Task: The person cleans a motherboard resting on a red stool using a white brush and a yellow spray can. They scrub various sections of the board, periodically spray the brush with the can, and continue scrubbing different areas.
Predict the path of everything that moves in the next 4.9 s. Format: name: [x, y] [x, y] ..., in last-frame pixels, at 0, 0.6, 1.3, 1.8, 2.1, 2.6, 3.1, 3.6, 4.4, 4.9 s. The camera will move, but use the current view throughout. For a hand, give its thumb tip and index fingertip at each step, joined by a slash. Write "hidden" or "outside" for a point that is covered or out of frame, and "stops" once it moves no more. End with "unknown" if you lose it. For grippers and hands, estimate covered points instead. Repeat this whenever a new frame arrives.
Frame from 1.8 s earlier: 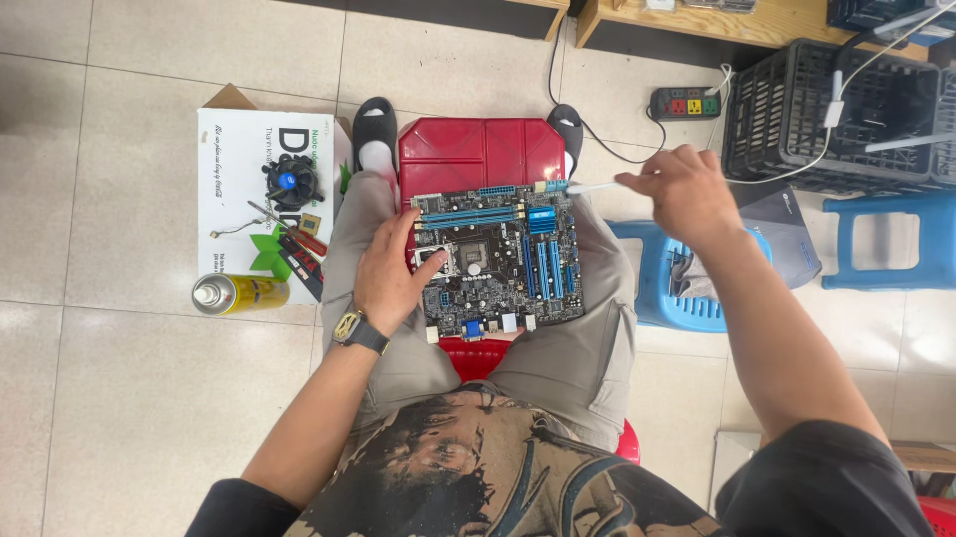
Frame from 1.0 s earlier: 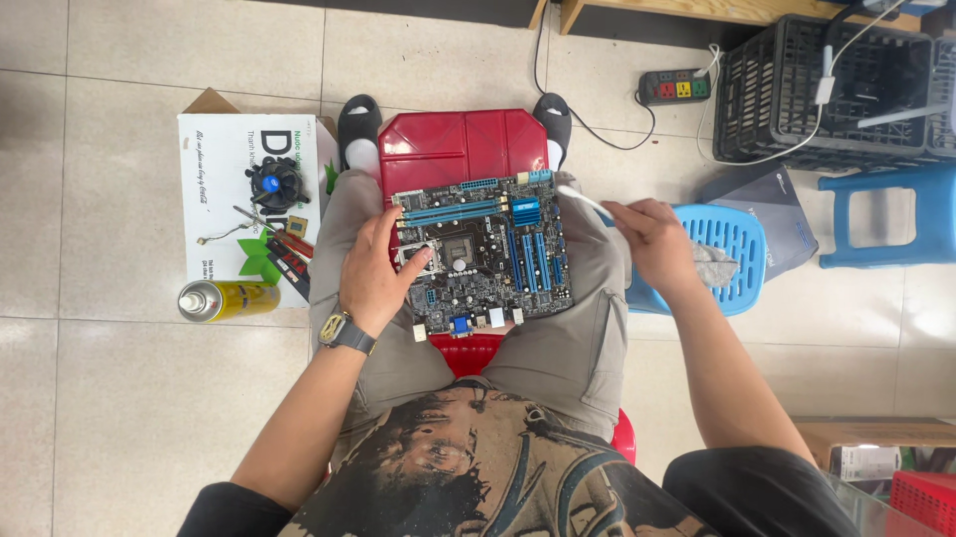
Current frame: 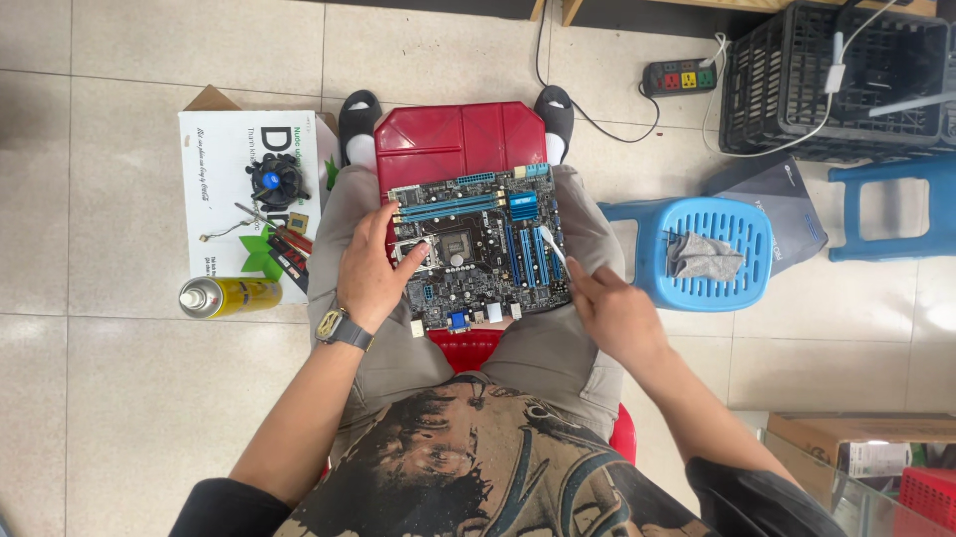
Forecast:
white toothbrush: [562, 258] [560, 257] [558, 238] [592, 244] [624, 242] [600, 262] [599, 252] [603, 253] [596, 259] [598, 277]
left hand: [427, 243]/[396, 202] [429, 243]/[397, 200] [429, 242]/[397, 197] [431, 233]/[407, 185] [443, 204]/[406, 132] [447, 200]/[403, 152] stops
right hand: [578, 292]/[568, 270] [564, 293]/[563, 267] [563, 272]/[563, 248] [604, 274]/[601, 251] [647, 252]/[640, 238] [633, 265]/[620, 258] [636, 256]/[616, 250] [633, 263]/[620, 257] [633, 267]/[613, 262] [613, 297]/[609, 285]

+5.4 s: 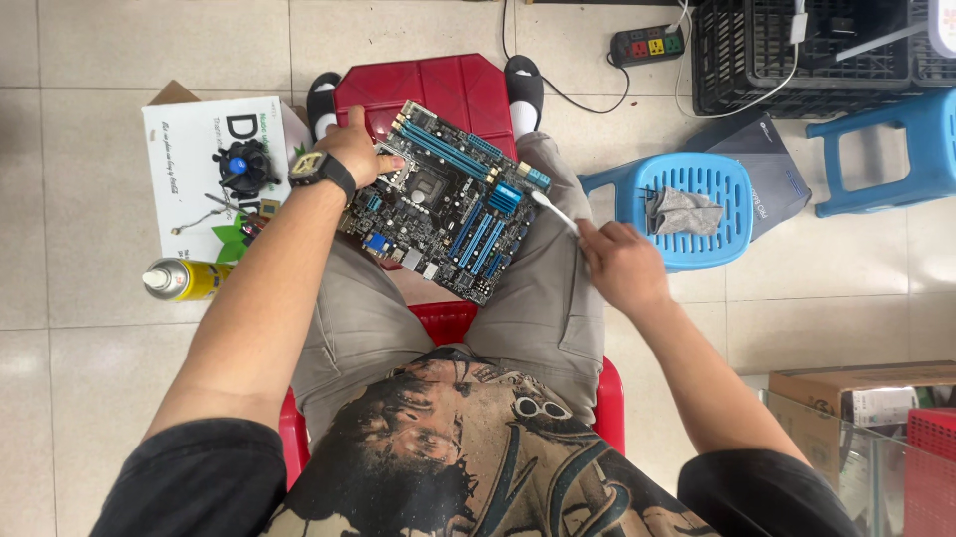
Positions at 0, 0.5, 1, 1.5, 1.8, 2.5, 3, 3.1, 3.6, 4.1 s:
black and blue motherboard: [442, 203] [436, 182] stops
white toothbrush: [568, 221] [565, 208] [514, 157] [521, 180] [518, 171] [530, 205] [535, 214] [539, 228] [547, 220] [544, 206]
left hand: [408, 161]/[360, 118] [380, 170]/[325, 157] [498, 233]/[456, 153] [499, 230]/[444, 162] stops
right hand: [584, 243]/[578, 227] [571, 238]/[575, 219] [521, 186]/[521, 166] [526, 210]/[526, 188] [526, 205]/[524, 182] [535, 238]/[535, 214] [538, 247]/[537, 223] [547, 262]/[544, 238] [578, 217]/[563, 211] [579, 196]/[549, 197]

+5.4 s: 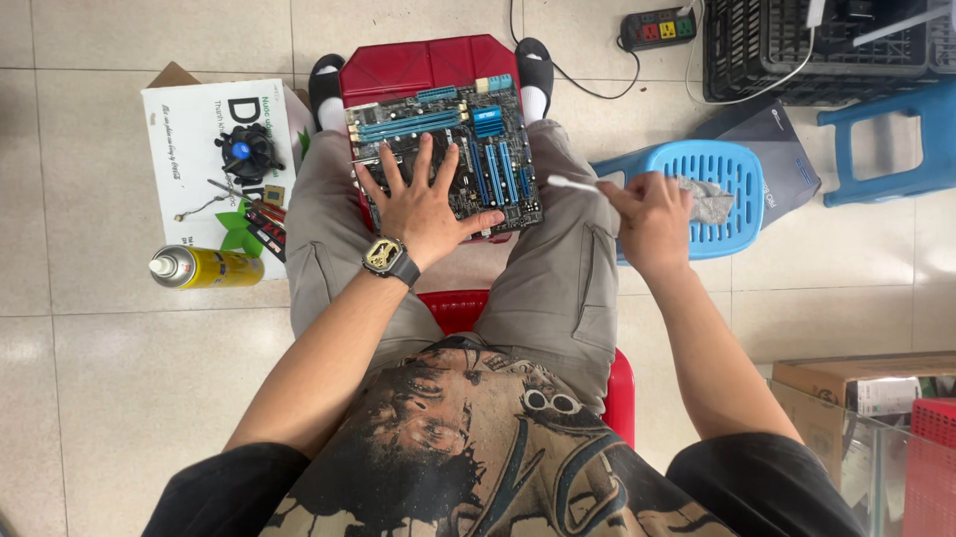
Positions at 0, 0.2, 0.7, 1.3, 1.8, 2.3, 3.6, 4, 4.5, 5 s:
black and blue motherboard: [442, 163] [440, 153] [438, 150] stops
white toothbrush: [587, 188] [570, 194] [520, 229] [540, 209] [555, 200] [552, 199] [511, 217] [530, 200] [533, 203] [515, 210]
right hand: [615, 197]/[602, 193] [599, 216]/[583, 199] [533, 266]/[524, 237] [549, 245]/[544, 213] [558, 239]/[560, 204] [546, 242]/[552, 205] [493, 246]/[521, 197] [512, 222]/[545, 183] [513, 229]/[547, 188] [487, 237]/[517, 192]

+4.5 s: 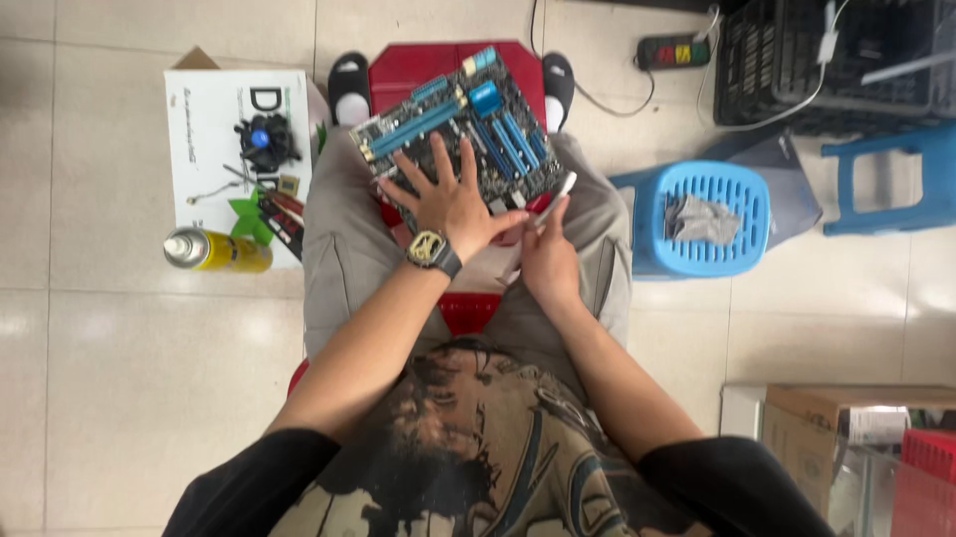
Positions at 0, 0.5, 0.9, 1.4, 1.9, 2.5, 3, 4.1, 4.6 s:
white toothbrush: [548, 210] [530, 215] [548, 211] [527, 207] [536, 206] [541, 223] [547, 222] [541, 257] [515, 241]
left hand: [525, 217]/[463, 140] [526, 216]/[463, 140] [521, 215]/[461, 139] [523, 213]/[461, 138] [528, 212]/[461, 138] [523, 215]/[459, 144] [503, 244]/[461, 148] [484, 237]/[454, 173] [487, 235]/[458, 176]
right hand: [528, 235]/[563, 197] [502, 241]/[533, 199] [528, 221]/[554, 190] [496, 240]/[525, 201] [514, 232]/[532, 198] [527, 253]/[534, 219] [556, 256]/[552, 227] [545, 294]/[543, 256] [532, 276]/[514, 248]

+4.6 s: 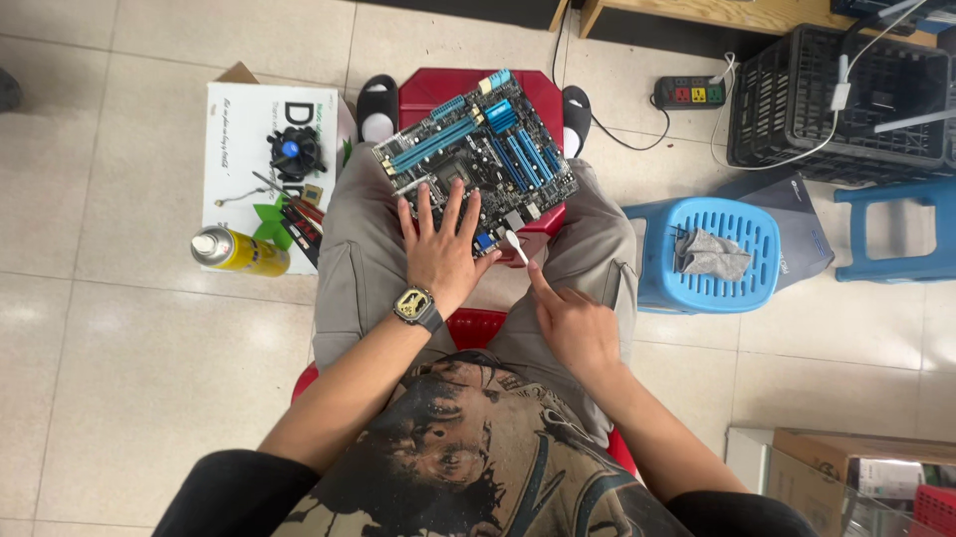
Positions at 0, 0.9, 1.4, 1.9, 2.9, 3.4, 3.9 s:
black and blue motherboard: [475, 166] [476, 161] [473, 160] [474, 161] [475, 157] [483, 146] [482, 148]
white toothbrush: [527, 261] [584, 230] [549, 228] [548, 238] [549, 244] stops
left hand: [501, 254]/[477, 195] [526, 251]/[505, 194] [532, 225]/[519, 207] [533, 227]/[520, 211] stops
right hand: [542, 296]/[526, 268] [586, 264]/[587, 235] [555, 270]/[547, 236] [558, 281]/[545, 246] [559, 264]/[552, 241] [556, 276]/[550, 245] [559, 283]/[553, 254]

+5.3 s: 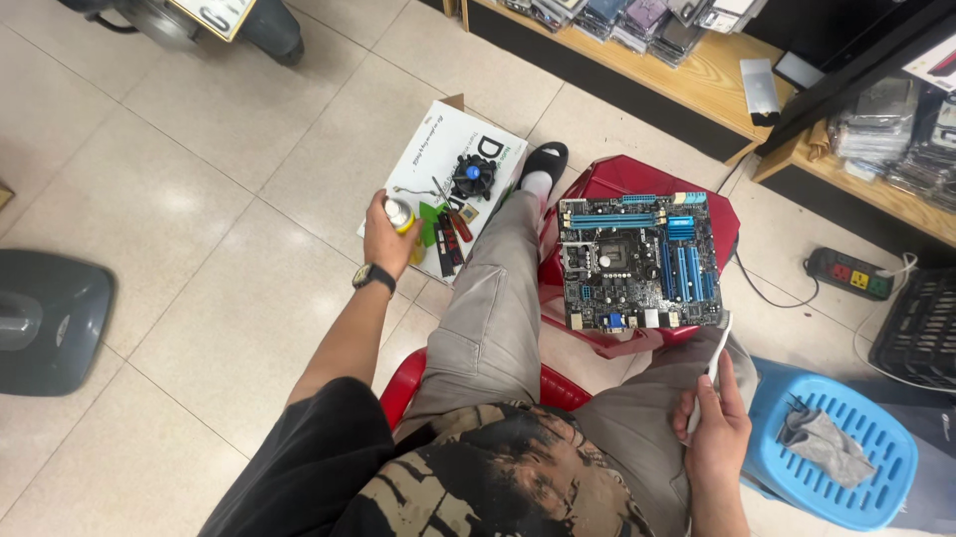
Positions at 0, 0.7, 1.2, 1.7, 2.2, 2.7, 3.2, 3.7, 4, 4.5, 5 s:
black and blue motherboard: [638, 261] [638, 261] [638, 261] [638, 261] [638, 261] [638, 261] [638, 261] [642, 249] [633, 248] [636, 236] [635, 235]
white toothbrush: [714, 362] [644, 313] [612, 289] [613, 289] [615, 287] [734, 365] [689, 361] [678, 349] [674, 352] [678, 339] [669, 334]
yellow spray can: [400, 219] [515, 265] [572, 283] [574, 276] [574, 273] [419, 175] [384, 222] [404, 221] stops
left hand: [423, 220]/[382, 190] [531, 253]/[524, 183] [606, 281]/[600, 221] [606, 271]/[599, 216] [605, 272]/[601, 216] [425, 162]/[369, 121] [395, 212]/[353, 188] [662, 362]/[657, 295] [632, 326]/[638, 303] [636, 312]/[642, 288] [637, 307]/[642, 285]
right hand: [704, 380]/[724, 351] [629, 353]/[661, 297] [602, 316]/[615, 277] [603, 314]/[615, 276] [604, 312]/[620, 272] [737, 377]/[737, 352] [691, 378]/[687, 357] [675, 373]/[680, 352] [675, 374]/[674, 357] [680, 362]/[680, 344] [669, 355]/[671, 339]

